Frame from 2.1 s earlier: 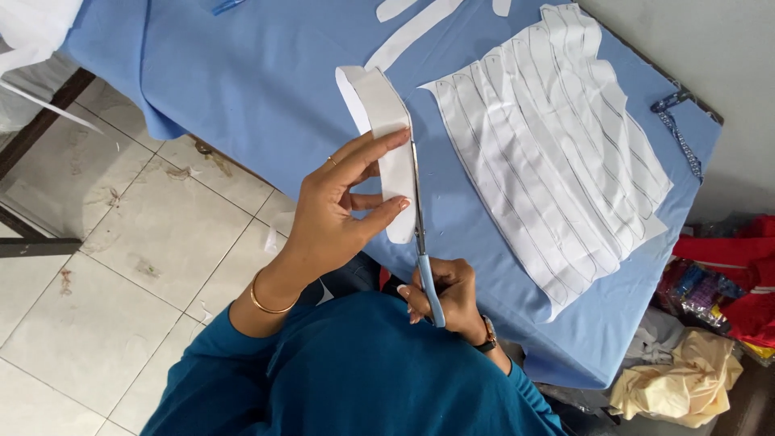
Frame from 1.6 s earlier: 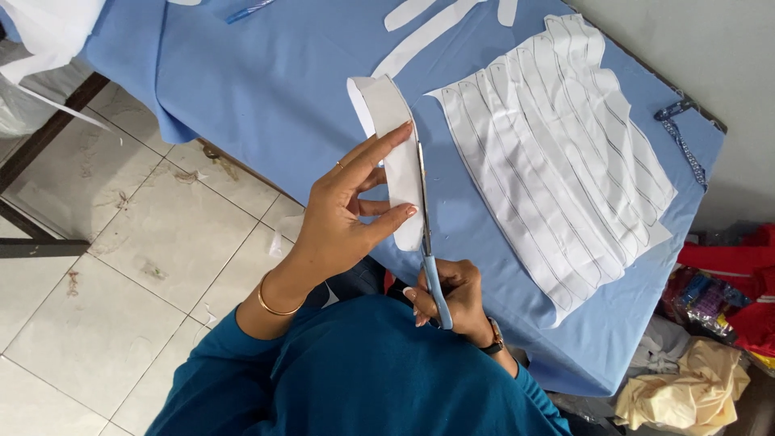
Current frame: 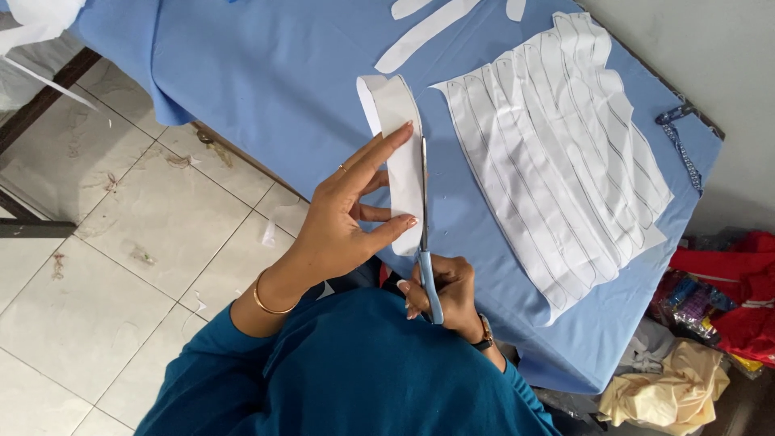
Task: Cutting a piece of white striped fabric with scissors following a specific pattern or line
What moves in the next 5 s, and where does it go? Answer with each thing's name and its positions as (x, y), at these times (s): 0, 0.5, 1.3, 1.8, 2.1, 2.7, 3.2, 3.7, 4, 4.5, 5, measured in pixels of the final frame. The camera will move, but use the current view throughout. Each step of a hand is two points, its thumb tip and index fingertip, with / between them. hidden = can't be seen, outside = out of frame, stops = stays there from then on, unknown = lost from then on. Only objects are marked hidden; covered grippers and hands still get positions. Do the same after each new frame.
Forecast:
white fabric strip: (401, 148) (396, 154) (390, 153) (392, 143) (394, 145) (395, 149) (399, 154) (407, 158) (406, 158) (408, 170) (411, 173)
left hand: (413, 220)/(406, 131) (406, 222)/(404, 138) (401, 175)/(397, 120) (407, 178)/(390, 100) (403, 161)/(397, 106) (408, 177)/(398, 116) (412, 185)/(404, 123) (419, 188)/(412, 127) (418, 192)/(411, 128) (419, 200)/(411, 135) (420, 207)/(413, 140)

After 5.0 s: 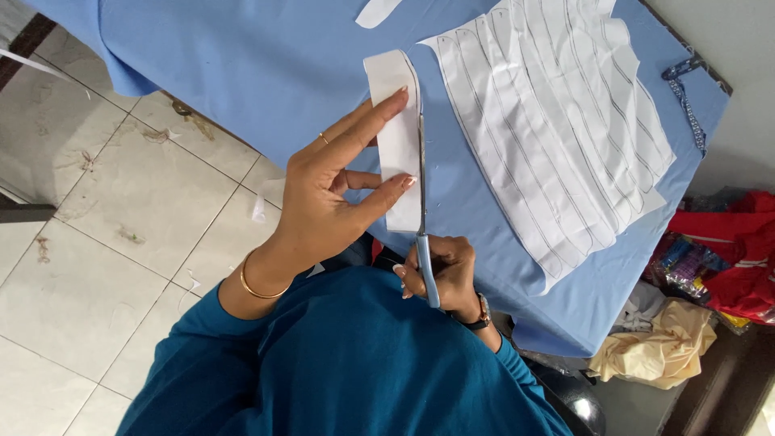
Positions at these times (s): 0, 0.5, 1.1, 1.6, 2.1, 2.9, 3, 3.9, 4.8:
blue-handled scissors: (423, 218) (449, 225) (435, 235) (437, 235) (445, 227) (439, 223) (438, 222) (438, 219) (422, 222)
white fabric strip: (397, 140) (386, 136) (391, 135) (402, 138) (425, 151) (417, 150) (417, 147) (417, 154) (386, 111)
left hand: (409, 179)/(398, 102) (399, 166)/(385, 92) (403, 175)/(391, 95) (412, 187)/(401, 102) (432, 201)/(426, 118) (427, 198)/(418, 116) (426, 199)/(417, 116) (426, 204)/(423, 124) (397, 142)/(389, 77)
right hand: (393, 264)/(411, 275) (416, 268)/(425, 280) (416, 288)/(437, 294) (423, 289)/(443, 295) (420, 276)/(443, 284) (410, 267)/(427, 280) (411, 265)/(426, 279) (406, 263)/(427, 279) (402, 271)/(422, 285)

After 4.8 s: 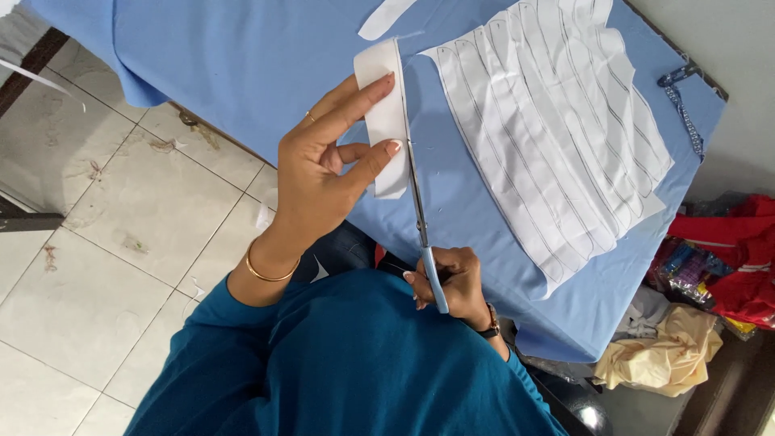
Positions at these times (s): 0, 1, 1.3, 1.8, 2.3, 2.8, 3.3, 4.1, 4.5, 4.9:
white fabric strip: (385, 119) (391, 131) (391, 131) (398, 137) (401, 141) (403, 141) (406, 147) (410, 156) (411, 157) (408, 151)
left hand: (395, 148)/(387, 87) (404, 169)/(389, 104) (405, 170)/(391, 105) (412, 176)/(400, 109) (410, 177)/(401, 113) (410, 182)/(399, 111) (417, 191)/(403, 119) (418, 195)/(411, 128) (419, 200)/(410, 132) (412, 206)/(395, 104)

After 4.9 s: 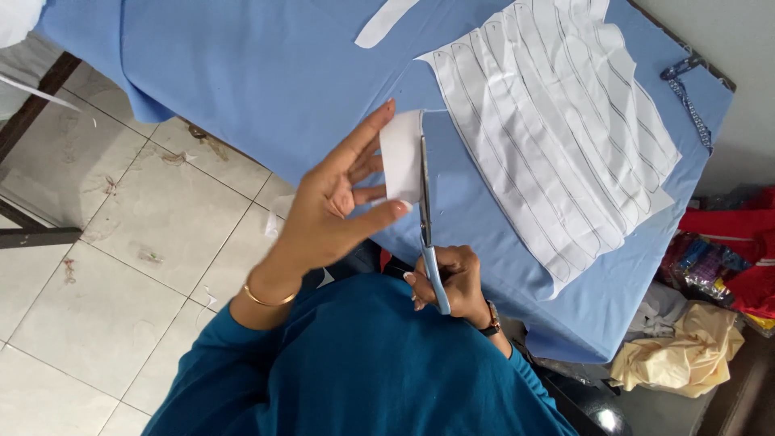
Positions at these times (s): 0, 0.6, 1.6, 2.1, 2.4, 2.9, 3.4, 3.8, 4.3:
white fabric strip: (402, 156) (385, 120) (394, 132) (394, 134) (392, 136) (403, 145) (408, 151) stops
left hand: (408, 210)/(388, 110) (396, 158)/(379, 96) (408, 170)/(385, 107) (409, 173)/(388, 113) (405, 175)/(385, 114) (414, 183)/(398, 127) (417, 193)/(403, 136) (418, 192)/(404, 135) (419, 198)/(405, 142)

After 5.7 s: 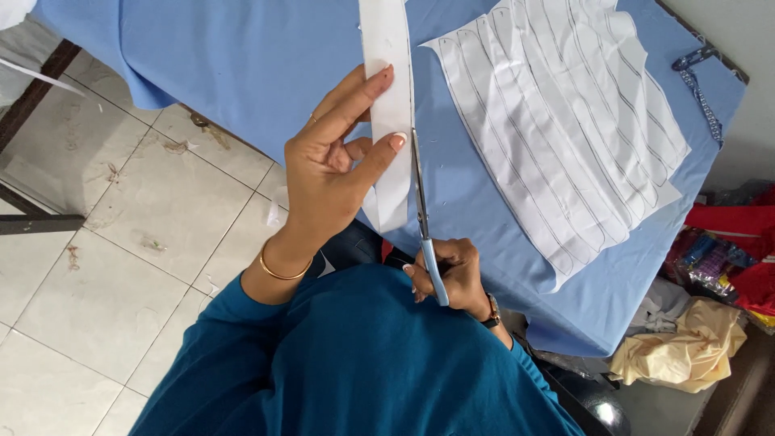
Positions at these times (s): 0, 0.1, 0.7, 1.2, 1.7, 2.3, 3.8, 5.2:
white fabric strip: (390, 109) (391, 110) (398, 120) (397, 120) (400, 123) (401, 128) (409, 129) (410, 144)
left hand: (400, 141)/(385, 81) (403, 143)/(382, 82) (410, 152)/(389, 93) (409, 151)/(388, 96) (415, 152)/(394, 99) (415, 156)/(393, 105) (421, 175)/(405, 123) (420, 192)/(406, 137)

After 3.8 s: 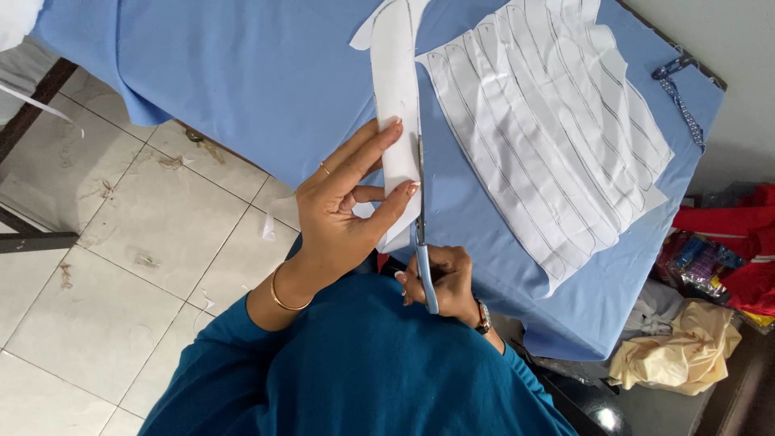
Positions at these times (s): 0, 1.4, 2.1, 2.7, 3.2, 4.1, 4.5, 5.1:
white fabric strip: (398, 139) (400, 154) (385, 144) (383, 154) (386, 159) (393, 167) stops
left hand: (412, 183)/(394, 134) (412, 200)/(396, 147) (391, 160)/(382, 109) (393, 171)/(382, 114) (396, 175)/(384, 117) (401, 188)/(391, 126) (403, 189)/(394, 127) (400, 194)/(394, 134)

